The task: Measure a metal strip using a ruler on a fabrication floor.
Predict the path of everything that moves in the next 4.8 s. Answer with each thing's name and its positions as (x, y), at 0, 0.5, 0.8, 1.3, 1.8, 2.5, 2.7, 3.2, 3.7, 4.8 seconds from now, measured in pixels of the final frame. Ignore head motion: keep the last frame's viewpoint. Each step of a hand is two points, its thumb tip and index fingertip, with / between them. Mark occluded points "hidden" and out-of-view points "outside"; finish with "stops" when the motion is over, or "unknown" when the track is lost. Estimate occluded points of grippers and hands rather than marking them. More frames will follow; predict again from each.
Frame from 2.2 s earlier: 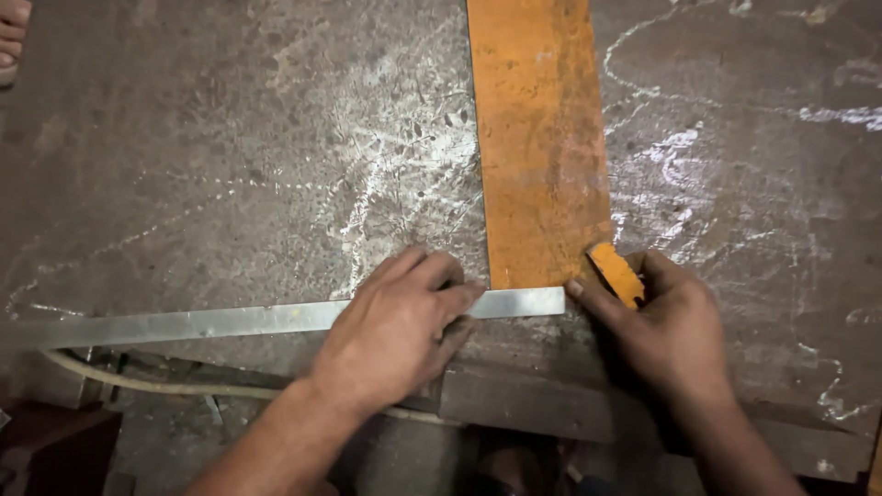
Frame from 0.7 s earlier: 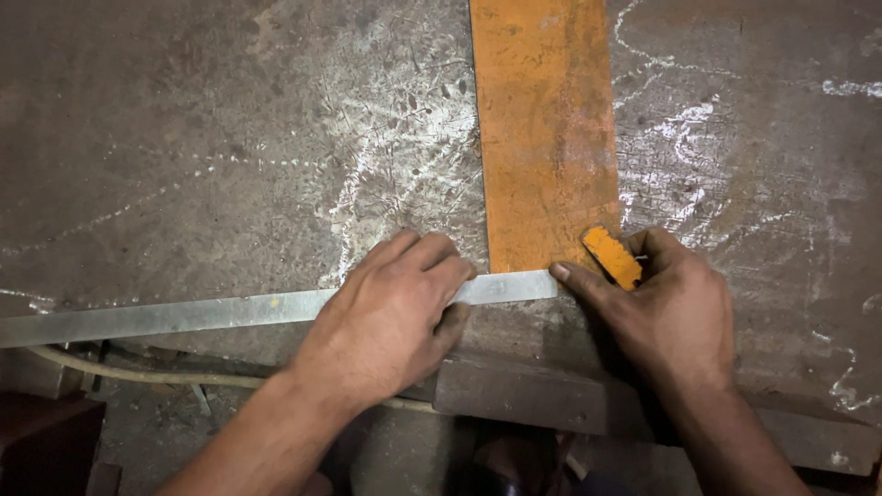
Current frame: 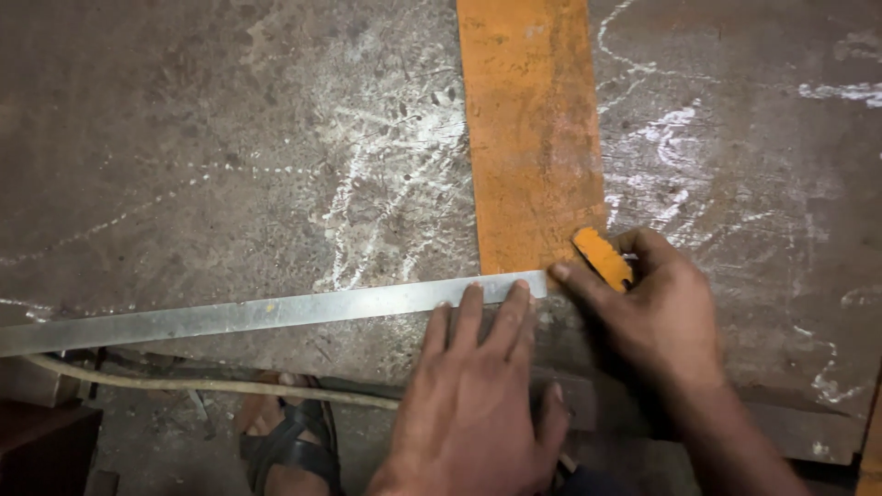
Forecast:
long steel ruler: (262, 314) (262, 318) (270, 319) (263, 325) (244, 328) (301, 317) (312, 316) (312, 312) (313, 313) (314, 318)
small orange metal marking piece: (602, 259) (567, 284) (566, 285) (572, 284) (586, 294) (625, 265) (623, 265) (622, 260) (620, 259) (591, 288)
left hand: (558, 395)/(520, 300) (539, 396)/(511, 309) (536, 389)/(518, 309) (541, 394)/(518, 312) (537, 370)/(514, 307) (463, 323)/(464, 296) (465, 319)/(466, 293) (463, 315)/(466, 288) (462, 321)/(463, 289) (554, 375)/(536, 323)
right hand: (567, 267)/(610, 265) (571, 307)/(581, 295) (570, 306)/(583, 306) (581, 298)/(587, 289) (589, 310)/(600, 304) (595, 274)/(617, 271) (588, 271)/(610, 270) (582, 275)/(624, 263) (581, 274)/(622, 270) (599, 306)/(609, 302)

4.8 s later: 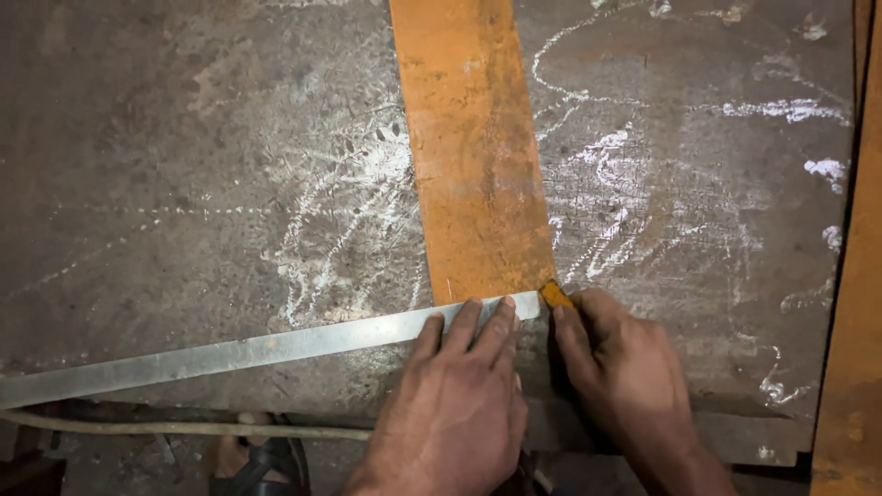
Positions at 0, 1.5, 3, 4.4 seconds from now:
long steel ruler: (262, 350) (264, 346) (303, 338) outside
small orange metal marking piece: (555, 296) (556, 301) (613, 290) (569, 316)
left hand: (517, 393)/(499, 337) (499, 374)/(502, 334) (481, 351)/(512, 323) (340, 334)/(334, 280)
right hand: (563, 316)/(574, 310) (559, 320)/(567, 315) (597, 308)/(589, 297) (548, 335)/(576, 285)

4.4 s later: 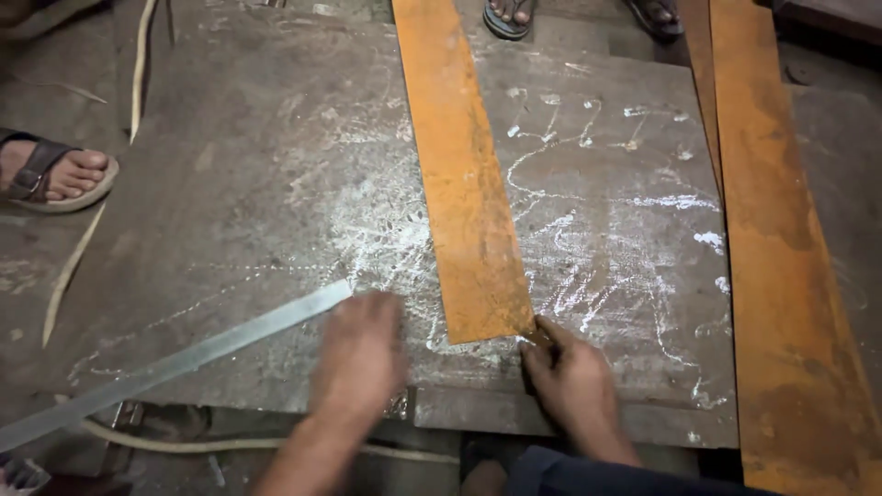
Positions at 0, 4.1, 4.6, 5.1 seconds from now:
long steel ruler: (172, 366) outside stops
left hand: (390, 345)/(386, 310) outside unknown

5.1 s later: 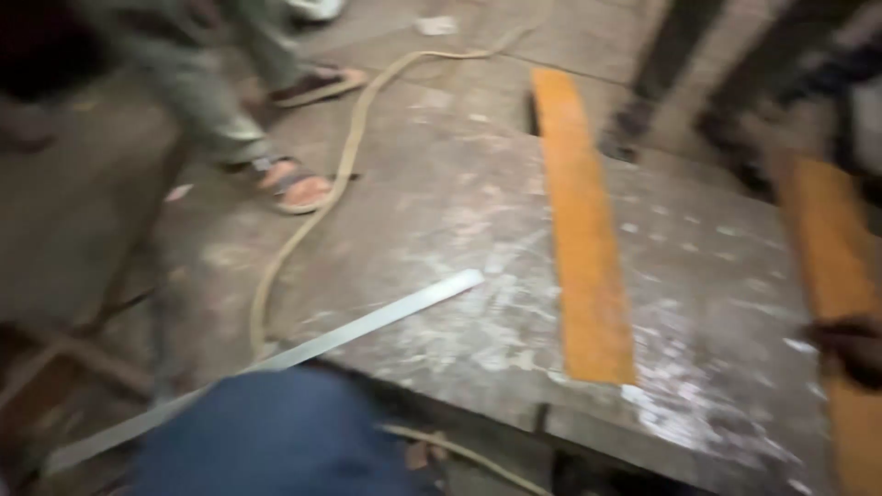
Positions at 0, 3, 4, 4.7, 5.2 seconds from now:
left hand: (68, 399)/(82, 363) (556, 223)/(547, 212) (409, 255)/(395, 242) stops
right hand: (804, 316)/(802, 328) outside outside outside outside

